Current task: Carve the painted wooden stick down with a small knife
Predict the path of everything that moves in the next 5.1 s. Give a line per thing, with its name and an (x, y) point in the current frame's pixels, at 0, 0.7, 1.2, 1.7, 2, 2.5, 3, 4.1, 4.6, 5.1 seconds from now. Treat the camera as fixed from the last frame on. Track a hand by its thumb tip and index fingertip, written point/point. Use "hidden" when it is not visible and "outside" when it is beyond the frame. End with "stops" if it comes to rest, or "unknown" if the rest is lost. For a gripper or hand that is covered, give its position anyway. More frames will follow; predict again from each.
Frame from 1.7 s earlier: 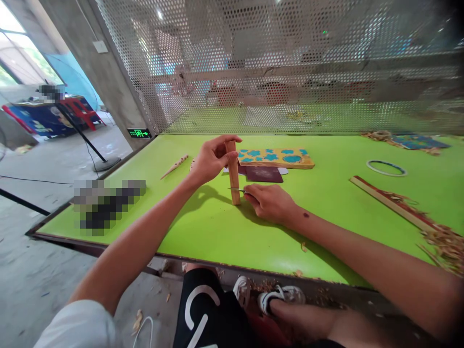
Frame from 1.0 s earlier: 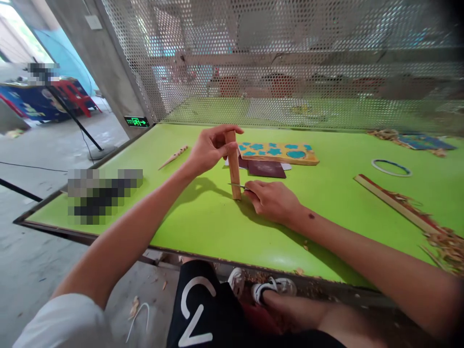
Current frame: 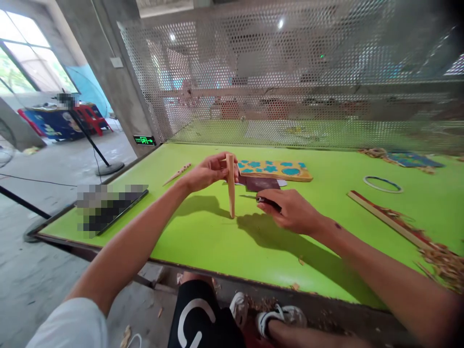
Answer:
flat wooden stick: (231, 185) (233, 187) (235, 186) (240, 178) (242, 195) (241, 205) (241, 206) (243, 202) stops
small dark-handled knife: (260, 199) (293, 170) (290, 171) (290, 172) (291, 172) (290, 173) (284, 180) stops
left hand: (231, 174)/(236, 163) (230, 172)/(243, 159) (233, 171)/(239, 156) (227, 173)/(226, 160) (212, 192)/(226, 195) (233, 203)/(235, 197) (232, 204)/(236, 200) (234, 200)/(235, 201) (234, 194)/(226, 200) (240, 185)/(236, 188)
right hand: (259, 204)/(257, 204) (287, 177)/(285, 171) (285, 178)/(285, 175) (285, 179)/(286, 176) (286, 179)/(286, 177) (285, 181)/(287, 178) (280, 186)/(281, 185) stops

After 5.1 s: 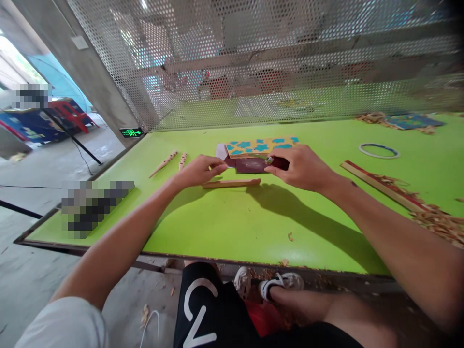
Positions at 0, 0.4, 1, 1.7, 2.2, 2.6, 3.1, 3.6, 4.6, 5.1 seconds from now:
flat wooden stick: (231, 184) (223, 161) (221, 164) (221, 164) (215, 166) (220, 164) stops
small dark-handled knife: (270, 160) (272, 155) (239, 183) (235, 189) (237, 199) (237, 186) (234, 187) (237, 187) (235, 191) (235, 186)
left hand: (227, 169)/(225, 172) (226, 161)/(228, 141) (225, 155)/(218, 130) (228, 157)/(226, 146) (216, 157)/(214, 147) (226, 156)/(220, 145) stops
right hand: (267, 167)/(268, 167) (266, 163)/(267, 161) (239, 187)/(237, 182) (237, 193)/(238, 190) (239, 200)/(245, 202) (237, 190)/(239, 187) (234, 192)/(238, 190) (236, 191)/(239, 189) (235, 194)/(240, 193) (234, 190)/(238, 187)

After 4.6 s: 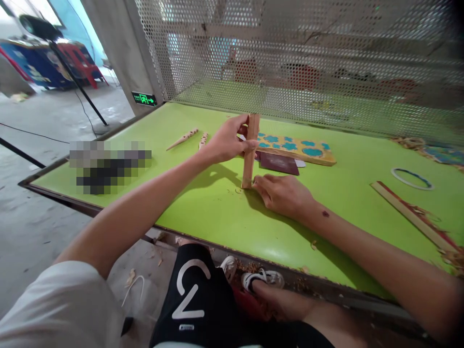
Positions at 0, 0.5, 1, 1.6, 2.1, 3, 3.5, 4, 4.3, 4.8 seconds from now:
flat wooden stick: (250, 152) (251, 152) (249, 151) (251, 151) (247, 152) (249, 152) (246, 152) (240, 162) (237, 166) (235, 163)
small dark-handled knife: (254, 184) (256, 179) (256, 182) (255, 178) (260, 191) (254, 184) (264, 192) (285, 176) (278, 183) (266, 194)
left hand: (257, 145)/(257, 130) (257, 144)/(258, 130) (256, 143)/(257, 132) (259, 144)/(259, 134) (257, 143)/(255, 134) (256, 143)/(256, 133) (254, 143)/(253, 134) (242, 151)/(248, 133) (239, 156)/(241, 141) (243, 153)/(245, 139)
right hand: (255, 187)/(258, 187) (256, 183)/(257, 180) (256, 187)/(258, 185) (257, 184)/(257, 181) (263, 194)/(266, 196) (258, 189)/(259, 187) (266, 196)/(268, 197) (286, 180)/(281, 183) (279, 186)/(275, 188) (268, 198)/(263, 194)

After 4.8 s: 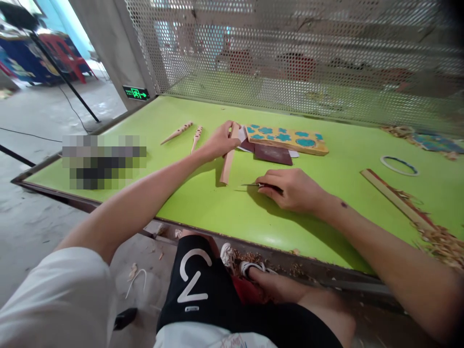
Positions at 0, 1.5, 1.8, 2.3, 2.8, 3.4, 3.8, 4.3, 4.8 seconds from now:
flat wooden stick: (230, 156) (237, 164) (237, 165) stops
small dark-handled knife: (260, 185) (236, 186) (245, 189) (237, 185) (240, 189) (238, 188) (242, 188) (235, 186) (239, 188)
left hand: (238, 145)/(239, 132) (245, 150)/(247, 152) (246, 151)/(248, 153) (245, 150)/(248, 150) (245, 152)/(247, 152) (247, 149)/(248, 150) (246, 151)/(246, 150) (246, 150)/(245, 150) (245, 147)/(243, 147)
right hand: (261, 188)/(257, 185) (246, 190)/(243, 190) (254, 194)/(250, 194) (246, 190)/(244, 191) (248, 192)/(244, 190) (246, 193)/(246, 194) (248, 190)/(248, 189) (242, 190)/(242, 191) (246, 193)/(250, 196)

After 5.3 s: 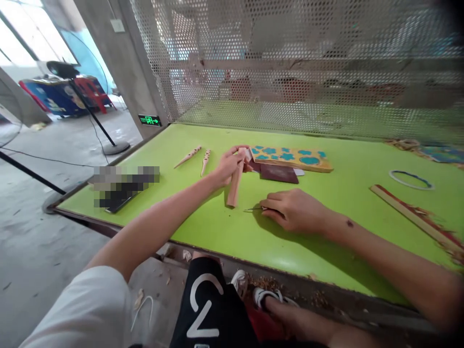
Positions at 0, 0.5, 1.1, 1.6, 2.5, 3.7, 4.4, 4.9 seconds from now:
small dark-handled knife: (262, 208) (253, 205) (255, 205) (247, 205) (244, 205) (246, 204) (244, 203) (248, 206)
left hand: (245, 151)/(250, 149) (235, 146)/(233, 156) (228, 152)/(232, 155) (230, 153)/(231, 157) (235, 152)/(236, 157) unknown
right hand: (264, 210)/(263, 211) (256, 209)/(257, 209) (257, 209)/(259, 209) (256, 208)/(255, 210) (249, 208)/(250, 207) (248, 208)/(251, 207) (247, 208)/(250, 207) (251, 210)/(255, 212)

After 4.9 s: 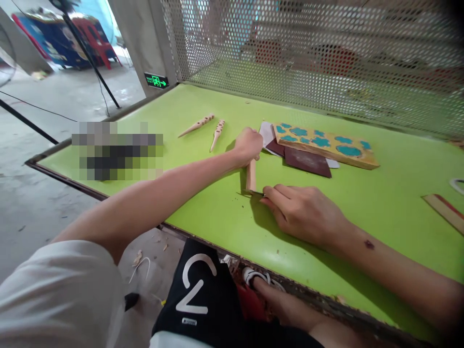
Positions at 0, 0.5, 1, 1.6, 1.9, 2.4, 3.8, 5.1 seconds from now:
small dark-handled knife: (262, 194) (273, 196) (263, 194) (258, 194) (260, 195) (275, 198) (263, 196) (256, 197)
left hand: (258, 139)/(260, 139) (260, 135)/(265, 134) (265, 146)/(267, 138) (267, 147)/(268, 148) (268, 145)/(270, 147) (272, 144)/(272, 148) (272, 147)/(275, 150) (271, 144)/(274, 146)
right hand: (267, 200)/(270, 203) (276, 202)/(275, 200) (267, 201)/(267, 199) (263, 199)/(261, 198) (262, 199)/(263, 201) (278, 205)/(275, 205) (270, 202)/(268, 202) (265, 203)/(261, 199)

